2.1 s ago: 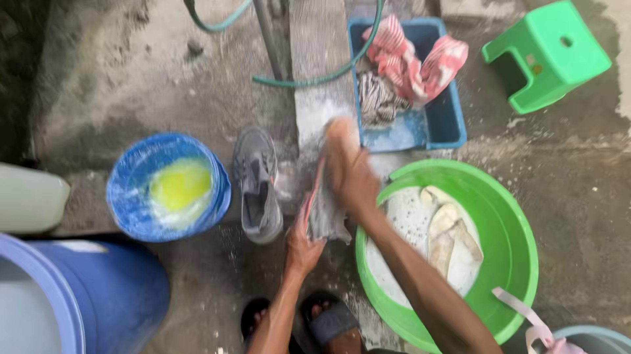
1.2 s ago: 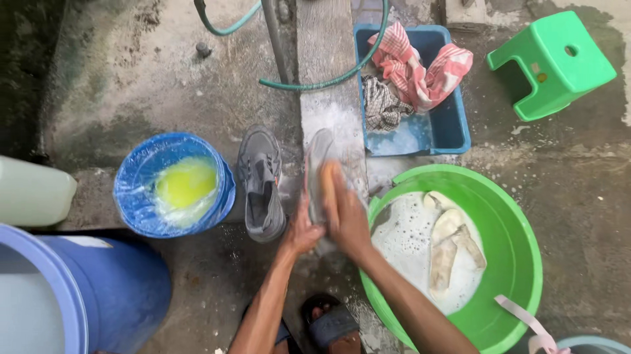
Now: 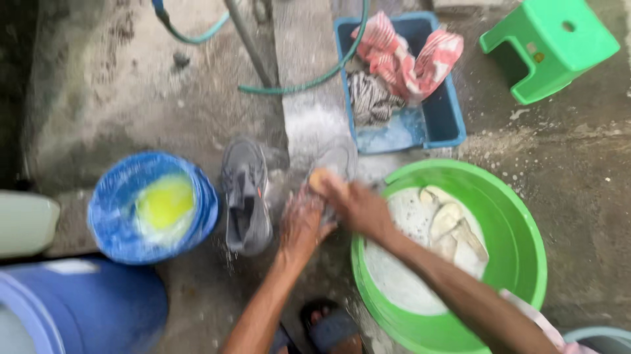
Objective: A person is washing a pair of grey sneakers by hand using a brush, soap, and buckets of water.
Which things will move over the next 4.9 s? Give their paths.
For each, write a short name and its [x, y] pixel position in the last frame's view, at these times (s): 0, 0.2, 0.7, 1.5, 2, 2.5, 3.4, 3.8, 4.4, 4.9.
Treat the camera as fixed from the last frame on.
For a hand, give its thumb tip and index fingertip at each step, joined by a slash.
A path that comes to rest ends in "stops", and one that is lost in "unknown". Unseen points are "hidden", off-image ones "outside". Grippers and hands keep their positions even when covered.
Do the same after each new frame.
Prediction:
grey sneaker: [328, 179] [327, 184] [322, 190] [323, 184] [315, 188] [316, 200] [413, 264] [395, 238] [294, 204] [299, 211]
wooden scrub brush: [328, 186] [325, 191] [314, 198] [326, 239] [317, 214] [343, 156] [455, 270] [418, 257] [294, 181] [275, 132]
left hand: [332, 226]/[323, 198] [331, 237]/[316, 211] [328, 239]/[296, 199] [305, 194]/[297, 193] [290, 199]/[293, 187] [294, 210]/[298, 194] [400, 262]/[385, 246] [378, 251]/[377, 241] [282, 219]/[277, 195] [293, 216]/[283, 187]
right hand: [341, 193]/[335, 162] [333, 199]/[325, 166] [322, 202]/[312, 178] [333, 247]/[325, 224] [330, 217]/[326, 201] [337, 173]/[340, 146] [447, 270]/[456, 281] [427, 270]/[426, 251] [295, 203]/[288, 179] [278, 155]/[269, 129]

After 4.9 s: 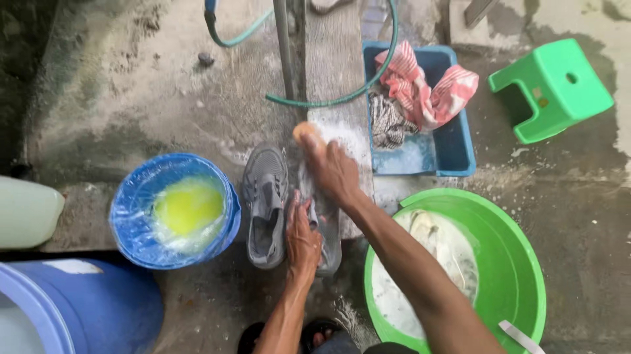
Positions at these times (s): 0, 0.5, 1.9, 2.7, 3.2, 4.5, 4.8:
grey sneaker: [321, 221] [320, 205] [334, 248] [319, 245] [314, 224] [327, 252] [311, 219]
wooden scrub brush: [310, 141] [312, 200] [372, 247] [356, 236] [325, 256] [359, 246] [354, 214]
left hand: [313, 226]/[309, 195] [315, 222]/[300, 205] [320, 264]/[300, 244] [325, 293]/[303, 262] [316, 281]/[297, 250] [324, 231]/[311, 201] [280, 189]/[269, 186]
right hand: [310, 163]/[304, 137] [317, 211]/[304, 190] [372, 246]/[381, 221] [336, 271]/[328, 244] [349, 271]/[348, 235] [374, 245]/[383, 204] [356, 226]/[357, 195]

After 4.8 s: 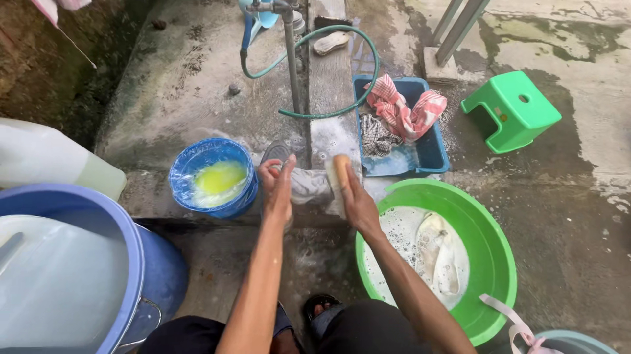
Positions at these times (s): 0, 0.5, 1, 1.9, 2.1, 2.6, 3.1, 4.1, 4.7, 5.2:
grey sneaker: [309, 186] [320, 184] [339, 191] [335, 193] [322, 193] [336, 189] [322, 198] [355, 194] [362, 187] [345, 172]
wooden scrub brush: [340, 180] [326, 185] [313, 189] [314, 199] [347, 200] [324, 197] [362, 199] [365, 183] [384, 223] [356, 152]
left hand: [286, 160]/[278, 163] [291, 148]/[281, 164] [286, 177]/[277, 182] [299, 185]/[291, 181] [300, 184]/[292, 183] [289, 176]/[280, 189] [292, 196]/[276, 199] [377, 184]/[357, 158] [374, 172]/[362, 170] [330, 143]/[330, 151]
right hand: [341, 187]/[342, 168] [317, 205]/[327, 177] [319, 212]/[327, 187] [317, 213]/[319, 190] [338, 207]/[343, 184] [327, 206]/[334, 187] [350, 206]/[358, 186] [366, 210]/[368, 186] [379, 232]/[394, 219] [359, 171]/[369, 152]

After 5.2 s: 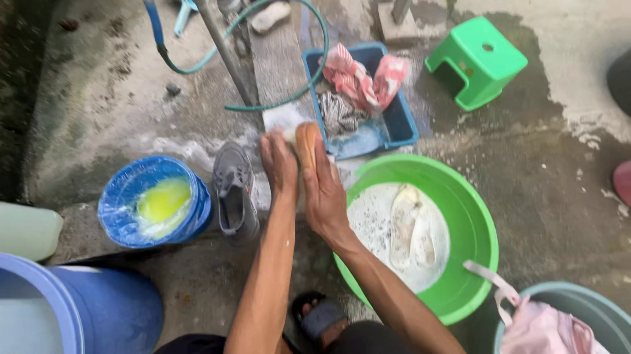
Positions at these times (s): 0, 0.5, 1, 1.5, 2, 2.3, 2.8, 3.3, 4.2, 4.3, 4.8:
grey sneaker: [299, 172] [296, 182] [295, 219] [281, 179] [278, 190] [284, 189] [275, 185] [273, 190] stops
wooden scrub brush: [306, 148] [326, 192] [351, 196] [303, 204] [273, 168] [272, 163] [291, 166] [207, 191] [195, 206] [209, 194] [278, 174]
small blue bucket with plastic liner: [154, 202] [154, 202] [154, 202] [154, 202] [154, 202] [154, 202] [154, 202] [154, 202] [198, 195] [198, 192] [168, 198]
left hand: [279, 139]/[282, 148] [269, 143]/[256, 158] [273, 238]/[257, 216] [287, 219]/[270, 224] [287, 226]/[285, 230] [292, 224]/[288, 226] [275, 212]/[263, 204] [153, 213]/[122, 196] [182, 231]/[133, 211] [179, 227]/[132, 207] [144, 232]/[113, 224]
right hand: [311, 171]/[322, 145] [318, 196]/[323, 172] [354, 192]/[364, 172] [304, 208]/[308, 184] [274, 185]/[267, 166] [274, 180]/[265, 162] [292, 183]/[287, 148] [205, 206]/[207, 167] [184, 211]/[188, 198] [203, 186]/[208, 183] [287, 160]/[270, 168]

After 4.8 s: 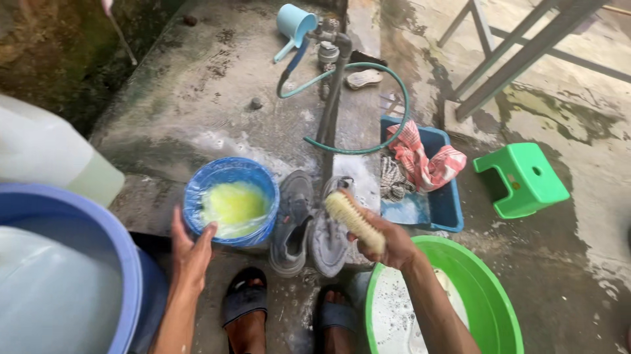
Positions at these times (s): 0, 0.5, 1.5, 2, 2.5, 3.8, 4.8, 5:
grey sneaker: [331, 228] [338, 218] [343, 214] [345, 214] [345, 216] [343, 231] [337, 225] [338, 237]
wooden scrub brush: [355, 220] [347, 204] [357, 196] [357, 205] [361, 210] [379, 227] [365, 198] [370, 232]
left hand: [218, 230]/[190, 211] [333, 278]/[339, 258] [326, 274]/[335, 264] [334, 275]/[337, 254] [331, 287]/[339, 257] [357, 218]/[346, 215] [343, 197]/[346, 196] [345, 198]/[349, 192]
right hand: [371, 211]/[347, 211] [345, 226]/[345, 206] [355, 218]/[343, 201] [354, 233]/[357, 212] [357, 232]/[353, 213] [382, 221]/[388, 213] [356, 207]/[375, 189] [372, 227]/[379, 212]

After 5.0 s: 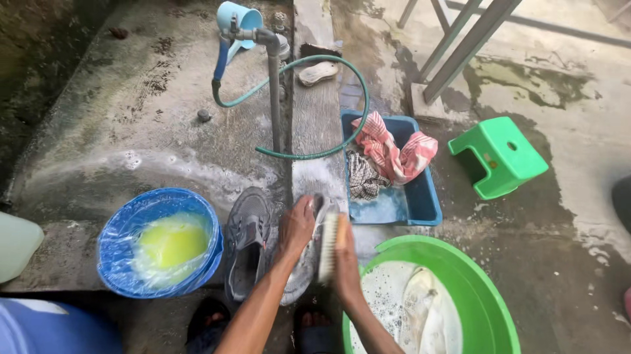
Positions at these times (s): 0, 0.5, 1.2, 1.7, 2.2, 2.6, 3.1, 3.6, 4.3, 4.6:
grey sneaker: [304, 252] [297, 236] [306, 264] [296, 256] [296, 256] [292, 253] [294, 274] [304, 273] [302, 269] [322, 256]
wooden scrub brush: [332, 246] [340, 238] [337, 217] [352, 224] [347, 236] [345, 232] [334, 240] [370, 210] [323, 251] [348, 228]
left hand: [307, 208]/[311, 200] [326, 207]/[324, 204] [312, 228]/[311, 237] [329, 238]/[313, 220] [328, 219]/[317, 211] [298, 213]/[314, 219] [314, 226]/[336, 235] [313, 216]/[327, 224] [294, 229]/[296, 223] [334, 227]/[336, 225]
right hand: [332, 242]/[342, 220] [346, 240]/[356, 223] [329, 228]/[342, 205] [357, 218]/[365, 201] [353, 234]/[360, 217] [352, 232]/[356, 213] [328, 259]/[332, 231] [364, 221]/[369, 203] [338, 250]/[318, 247] [340, 247]/[344, 234]

